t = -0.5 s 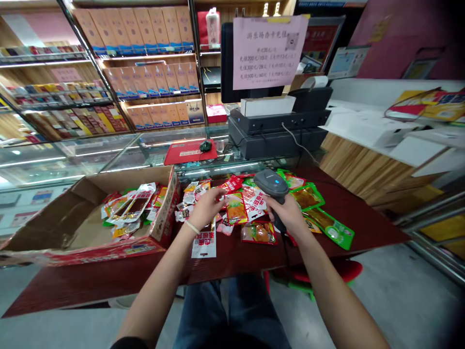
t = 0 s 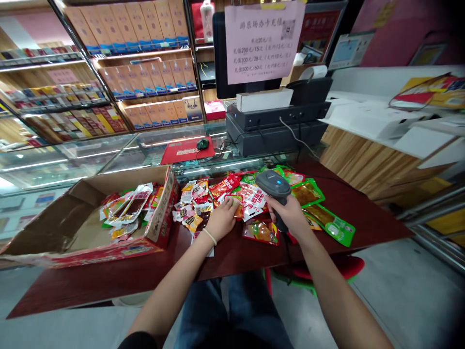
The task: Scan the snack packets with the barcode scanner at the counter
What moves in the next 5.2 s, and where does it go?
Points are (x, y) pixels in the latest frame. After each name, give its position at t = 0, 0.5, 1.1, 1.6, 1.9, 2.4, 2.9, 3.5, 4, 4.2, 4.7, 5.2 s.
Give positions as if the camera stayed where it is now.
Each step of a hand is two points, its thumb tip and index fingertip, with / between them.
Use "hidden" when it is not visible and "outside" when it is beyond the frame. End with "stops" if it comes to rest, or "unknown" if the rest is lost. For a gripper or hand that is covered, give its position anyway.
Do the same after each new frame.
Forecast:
gray handheld barcode scanner: (273, 186) (261, 188) (252, 192) (239, 207) (240, 204) (233, 189) (225, 183) (251, 169) (251, 163) (249, 162) (237, 168) (235, 175)
red-edged orange snack packet: (234, 206) (198, 192) (208, 200) (206, 201) (208, 201) (153, 173) (133, 189) (114, 204) stops
long red snack packet: (225, 185) (225, 185) (225, 185) (225, 185) (225, 185) (225, 185) (225, 185) (225, 185) (232, 181) (233, 180) (195, 183) (189, 180)
left hand: (231, 217)/(241, 203) (197, 196)/(196, 194) (203, 199)/(203, 195) (201, 200)/(203, 202) (201, 199)/(204, 201) (137, 180)/(139, 174) (121, 189)/(123, 183) (201, 181)/(203, 177) (228, 192)/(224, 180) (225, 189)/(225, 183) (188, 182)/(193, 182) (195, 188)/(194, 185)
right hand: (264, 196)/(271, 206) (252, 199)/(260, 207) (242, 203)/(250, 209) (233, 223)/(233, 211) (232, 218)/(237, 213) (222, 200)/(234, 207) (217, 193)/(226, 201) (243, 177)/(250, 181) (245, 175)/(253, 171) (245, 175)/(251, 172) (238, 178)/(240, 180) (230, 187)/(235, 186)

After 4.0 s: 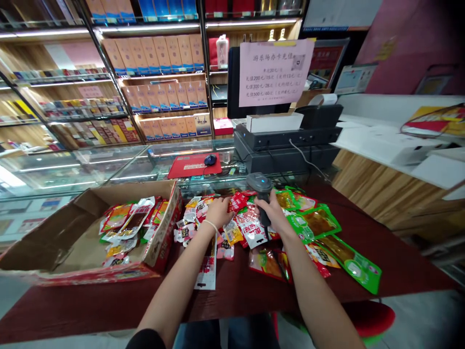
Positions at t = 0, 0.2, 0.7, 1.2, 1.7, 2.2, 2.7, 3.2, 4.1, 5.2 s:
gray handheld barcode scanner: (261, 186) (259, 185) (246, 190) (243, 197) (237, 203) (239, 205) (246, 195) (241, 196) (268, 186) (248, 196)
long red snack packet: (239, 201) (240, 200) (201, 202) (195, 198) (190, 205) (189, 205) (166, 178) (140, 215) stops
long red snack packet: hidden hidden (229, 208) (229, 208) (229, 208) (229, 208) (229, 208) (229, 208) (237, 203) (202, 194)
left hand: (234, 212)/(231, 200) (231, 209)/(231, 203) (194, 200)/(199, 200) (201, 208)/(199, 203) (202, 207)/(202, 209) (201, 207)/(202, 210) (176, 195)/(172, 189) (128, 207)/(134, 198) (232, 211)/(231, 199) (208, 197)/(205, 197)
right hand: (254, 199)/(262, 194) (255, 199)/(260, 195) (247, 201)/(248, 203) (238, 210)/(243, 209) (233, 216)/(237, 211) (234, 217)/(240, 216) (238, 208)/(247, 212) (233, 210)/(242, 211) (262, 197)/(265, 198) (243, 209)/(251, 206)

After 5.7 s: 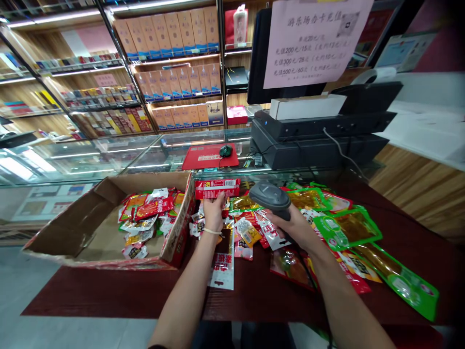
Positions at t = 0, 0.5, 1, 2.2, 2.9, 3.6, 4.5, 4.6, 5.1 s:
gray handheld barcode scanner: (271, 199) (274, 191) (253, 188) (267, 164) (264, 161) (246, 178) (257, 172) (261, 169) (278, 162)
long red snack packet: (218, 188) (219, 177) (157, 184) (153, 208) stops
left hand: (225, 192)/(221, 194) (222, 182)/(215, 177) (146, 193)/(151, 178) (218, 212)/(218, 204) (201, 164)/(199, 167) (201, 167)/(200, 169) (193, 171)/(196, 171) (204, 177)/(206, 176) (227, 218)/(227, 204)
right hand: (265, 214)/(272, 212) (266, 208)/(274, 211) (245, 204)/(253, 211) (262, 179)/(265, 176) (253, 181)/(260, 184) (240, 196)/(246, 189) (250, 189)/(260, 188) (254, 187)/(263, 185) (270, 181)/(277, 177)

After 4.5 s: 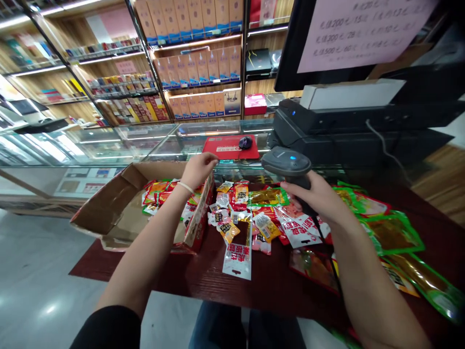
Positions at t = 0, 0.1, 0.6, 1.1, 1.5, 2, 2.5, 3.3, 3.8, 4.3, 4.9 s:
gray handheld barcode scanner: (288, 166) (293, 164) (315, 156) (317, 155) (296, 163) (278, 177) (286, 170) (296, 170) (325, 163) (302, 173) (281, 190)
small yellow and white snack packet: (242, 194) (242, 194) (244, 191) (246, 188) (235, 168) (223, 157) (194, 150) hidden hidden hidden hidden
small yellow and white snack packet: (266, 226) (266, 226) (266, 226) (266, 226) (266, 226) (266, 226) (266, 226) (266, 226) (269, 229) (243, 193) (239, 189)
left hand: (216, 162)/(217, 162) (226, 168)/(227, 168) (244, 211)/(245, 197) (243, 186)/(237, 186) (232, 170)/(226, 170) (219, 160)/(216, 159) (186, 142)/(187, 141) (242, 201)/(245, 197) (267, 233)/(269, 212) (245, 192)/(241, 188) (240, 192)/(235, 184)
right hand: (280, 184)/(289, 183) (284, 182)/(293, 181) (304, 176)/(311, 173) (305, 176)/(311, 172) (288, 183)/(292, 171) (272, 195)/(275, 188) (277, 196)/(282, 188) (291, 193)/(294, 185) (315, 186)/(326, 182) (302, 191)/(297, 178) (289, 206)/(278, 190)

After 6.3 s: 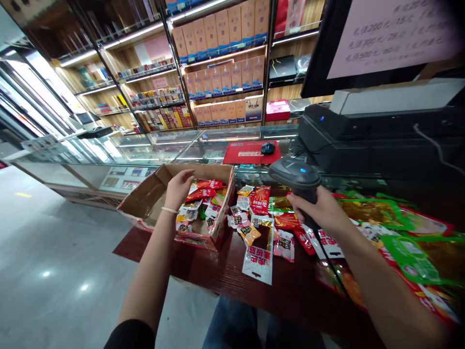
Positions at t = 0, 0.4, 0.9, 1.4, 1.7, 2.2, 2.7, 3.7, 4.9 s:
gray handheld barcode scanner: (296, 176) (302, 177) (330, 172) (332, 174) (339, 172) (362, 166) (382, 157) (319, 187) (332, 170)
white snack packet with brown window: (259, 250) (259, 250) (259, 250) (259, 250) (265, 252) (294, 209) (289, 169) (238, 180) (222, 154)
left hand: (194, 178)/(195, 173) (211, 178)/(212, 173) (279, 218)/(280, 213) (269, 239)/(270, 220) (269, 226)/(272, 217) (274, 189)/(272, 193) (263, 179)/(264, 176) (256, 186)/(256, 195) (238, 169)/(235, 175)
right hand: (286, 196)/(295, 197) (296, 198)/(302, 193) (322, 194)/(330, 188) (325, 197)/(328, 190) (331, 195)/(334, 186) (349, 190)/(363, 187) (365, 179)/(375, 180) (322, 207)/(315, 181) (322, 192)/(328, 190)

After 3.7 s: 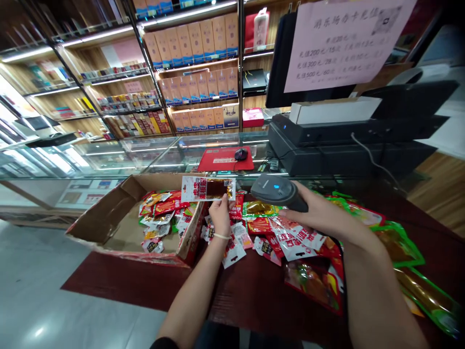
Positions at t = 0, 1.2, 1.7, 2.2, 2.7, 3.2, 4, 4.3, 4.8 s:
gray handheld barcode scanner: (278, 193) (286, 177) (259, 185) (279, 182) (379, 231) (396, 251) (322, 242) (297, 248) (307, 243)
white snack packet with brown window: (209, 189) (186, 164) (144, 201) (145, 203) stops
white snack packet with brown window: (295, 239) (295, 239) (295, 239) (295, 239) (295, 239) (307, 246) (239, 212) (237, 210) (235, 207)
left hand: (227, 194)/(227, 203) (200, 180)/(200, 186) (156, 203)/(158, 205) (173, 196)/(177, 192) (292, 235)/(293, 224) (305, 254)/(316, 244) (237, 212)/(235, 203) stops
right hand: (280, 213)/(275, 187) (278, 198)/(285, 196) (252, 204)/(262, 203) (271, 204)/(282, 199) (360, 248)/(373, 250) (374, 265)/(387, 270) (307, 258)/(315, 255) (289, 264)/(292, 247) (298, 260)/(305, 246)

